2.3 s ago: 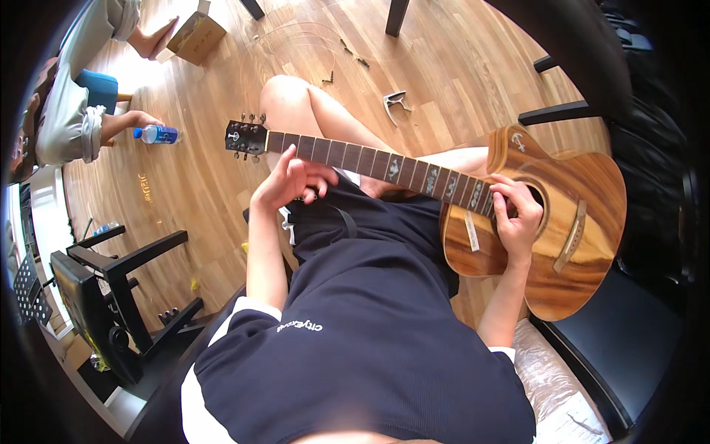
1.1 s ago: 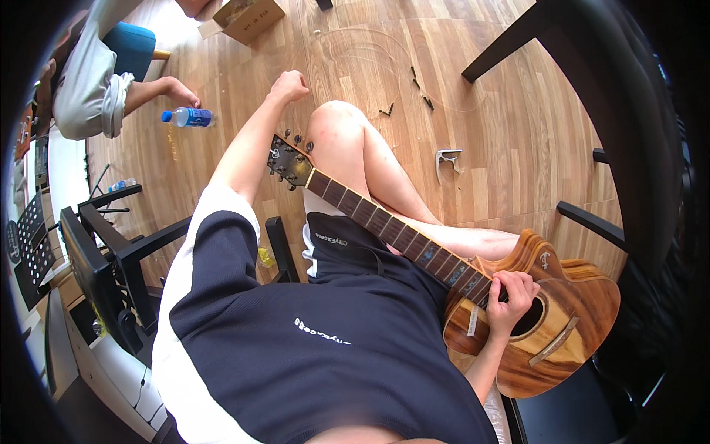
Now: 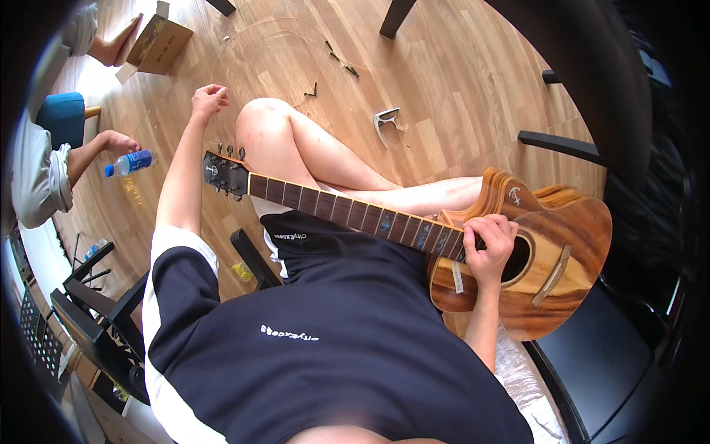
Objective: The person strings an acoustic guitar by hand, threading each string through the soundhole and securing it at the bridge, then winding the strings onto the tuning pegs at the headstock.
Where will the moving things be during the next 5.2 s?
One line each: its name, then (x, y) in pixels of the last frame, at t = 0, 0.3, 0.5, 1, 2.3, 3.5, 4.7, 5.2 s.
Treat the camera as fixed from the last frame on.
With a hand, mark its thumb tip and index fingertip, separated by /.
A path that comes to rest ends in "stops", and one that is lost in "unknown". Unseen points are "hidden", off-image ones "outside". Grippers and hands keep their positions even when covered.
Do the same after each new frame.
thin metal guitar string: (231, 89) (220, 85) (219, 76) (218, 66) (289, 74) (322, 116) (337, 207) (219, 202)
left hand: (225, 88)/(226, 92) (215, 83)/(220, 86) (212, 76)/(217, 76) (210, 68)/(215, 65) (229, 91)/(242, 83) (173, 121)/(176, 117) (350, 181)/(375, 181) (292, 162)/(302, 157)
right hand: (468, 228)/(471, 229) (468, 226)/(470, 227) (469, 226)/(471, 228) (468, 226)/(471, 227) (381, 109)/(381, 57) (519, 162)/(518, 170) (357, 220)/(346, 215) (333, 106)/(333, 106)

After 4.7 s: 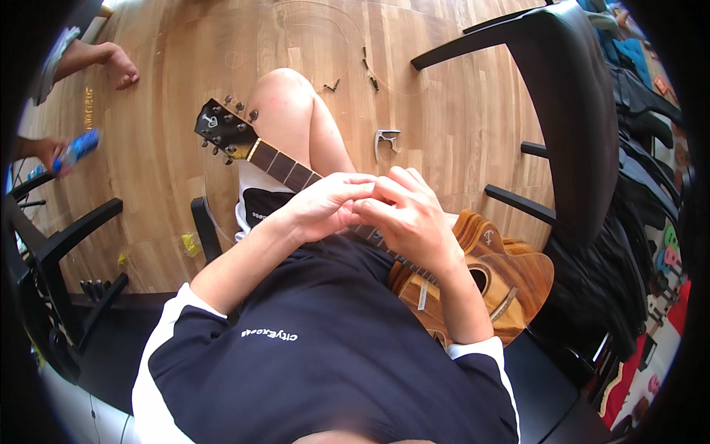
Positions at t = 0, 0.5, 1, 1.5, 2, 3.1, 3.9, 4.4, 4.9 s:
thin metal guitar string: (353, 202) (214, 156) (194, 174) (314, 205) (436, 239) (510, 275) (516, 271) stops
black bridge pin: (336, 84) (336, 84) (356, 103) (381, 128) (475, 267) (504, 307) (502, 300) stops
left hand: (376, 181)/(392, 189) (315, 143)/(326, 142) (307, 142)/(314, 140) (313, 150)/(317, 143) (440, 242)/(444, 234) (503, 294)/(506, 291) stops
right hand: (369, 219)/(365, 211) (351, 108)/(349, 107) (329, 95)/(332, 91) (388, 136)/(392, 140) (463, 272)/(466, 260) (505, 307)/(509, 304) (503, 302)/(507, 301) stops

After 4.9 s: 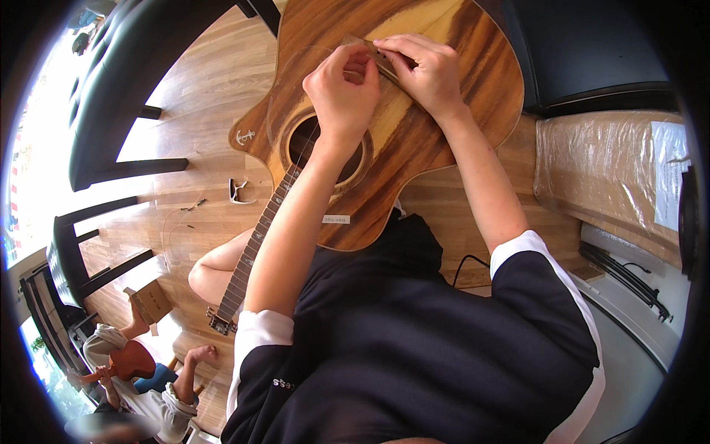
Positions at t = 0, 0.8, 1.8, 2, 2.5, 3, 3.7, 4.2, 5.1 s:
wooden acoustic guitar: (290, 181) (290, 181) (290, 181) (308, 185) (309, 183) (314, 182) (322, 188) (321, 159) (272, 217)
thin metal guitar string: (302, 58) (289, 72) (269, 100) hidden hidden hidden hidden (283, 118) (262, 308)
left hand: (370, 61)/(367, 50) (364, 69)/(360, 66) (345, 51)/(330, 44) (366, 47)/(308, 11) (377, 51)/(310, 4) (375, 51)/(305, 4) (374, 50)/(309, 4) (346, 79)/(341, 73) (251, 338)/(258, 338)
right hand: (386, 52)/(380, 43) (388, 52)/(386, 46) (392, 27)/(387, 23) outside outside outside outside outside (288, 265)/(280, 262)

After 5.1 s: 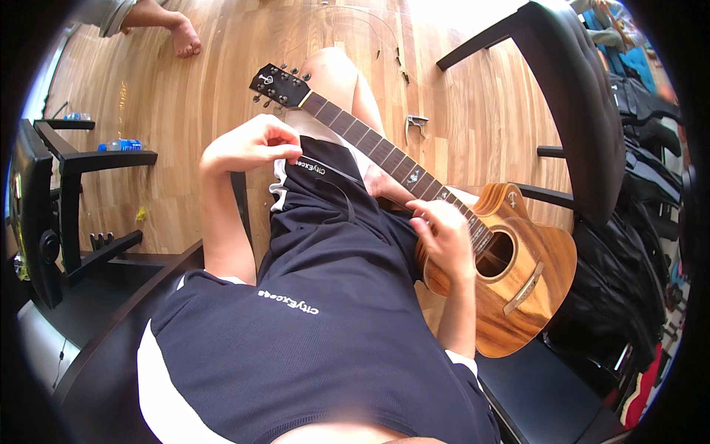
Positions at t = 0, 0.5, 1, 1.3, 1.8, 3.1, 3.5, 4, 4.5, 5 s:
thin metal guitar string: (355, 180) (334, 134) (330, 111) (330, 112) (355, 149) (303, 80) (296, 82) (300, 85) (296, 83) (292, 82)
left hand: (299, 154)/(293, 161) (255, 90)/(257, 94) (244, 85)/(255, 81) (240, 92)/(250, 83) (269, 95)/(270, 88) (298, 78)/(300, 75) (284, 82)/(287, 78) (294, 94)/(294, 84) (292, 85)/(291, 81) (286, 78)/(286, 78)
right hand: (414, 222)/(413, 211) (414, 181)/(414, 184) (400, 146)/(400, 148) (384, 138)/(387, 141) (384, 123)/(381, 123) (306, 80)/(306, 79) (303, 81)/(305, 81) (305, 83)/(306, 81) (303, 86)/(298, 81) (303, 83)/(296, 80)

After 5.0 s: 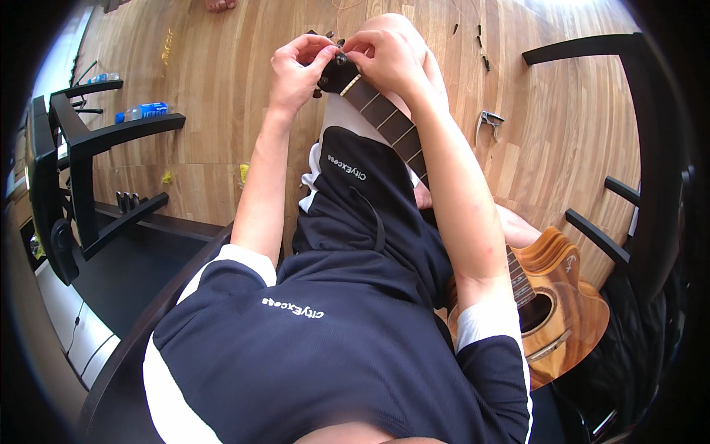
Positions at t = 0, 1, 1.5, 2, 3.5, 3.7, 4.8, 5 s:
thin metal guitar string: (341, 51) (338, 56) (344, 53) (351, 50) (436, 169) (433, 162) (443, 151) (441, 149)
left hand: (333, 47)/(333, 46) (325, 48)/(326, 44) (340, 34)/(343, 30) (346, 43)/(350, 37) (312, 42)/(313, 34) (306, 41)/(307, 34) (274, 14)/(282, 11) (278, 15)/(285, 13)
right hand: (355, 55)/(347, 49) (355, 67)/(353, 63) (352, 65)/(354, 60) (351, 60)/(354, 51) (318, 45)/(316, 42) (315, 48)/(315, 43) (550, 340)/(551, 339) (550, 336)/(550, 337)

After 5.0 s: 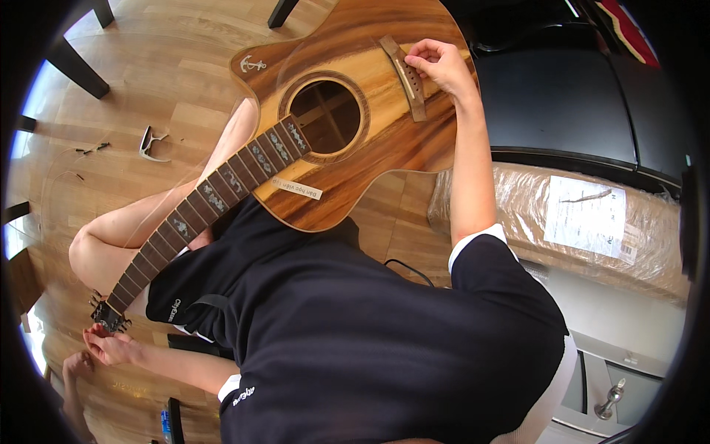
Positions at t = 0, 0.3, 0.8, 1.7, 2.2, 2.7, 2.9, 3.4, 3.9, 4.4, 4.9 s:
wooden acoustic guitar: (280, 145) (265, 152) (213, 208) stops
thin metal guitar string: (189, 178) (160, 198) (147, 236) (98, 289) (100, 288) (104, 303) (156, 302) (151, 309) (119, 299) (111, 302) (109, 301)
left hand: (87, 335)/(85, 329) (95, 319)/(91, 314) (96, 306)/(97, 301) (97, 294)/(94, 289) (103, 293)/(95, 290) (105, 318)/(100, 313) (118, 317)/(110, 311) (141, 317)/(135, 302) (110, 318)/(112, 308) (106, 305)/(106, 307) (103, 305)/(102, 304)
right hand: (404, 57)/(407, 56) (410, 54)/(411, 54) (161, 193)/(141, 187) (98, 288)/(94, 284) (100, 286)/(99, 285) (104, 285)/(103, 282) (103, 285)/(103, 282) (103, 286)/(103, 282) (103, 294)/(105, 291) (115, 300)/(114, 298) (112, 297)/(111, 291)

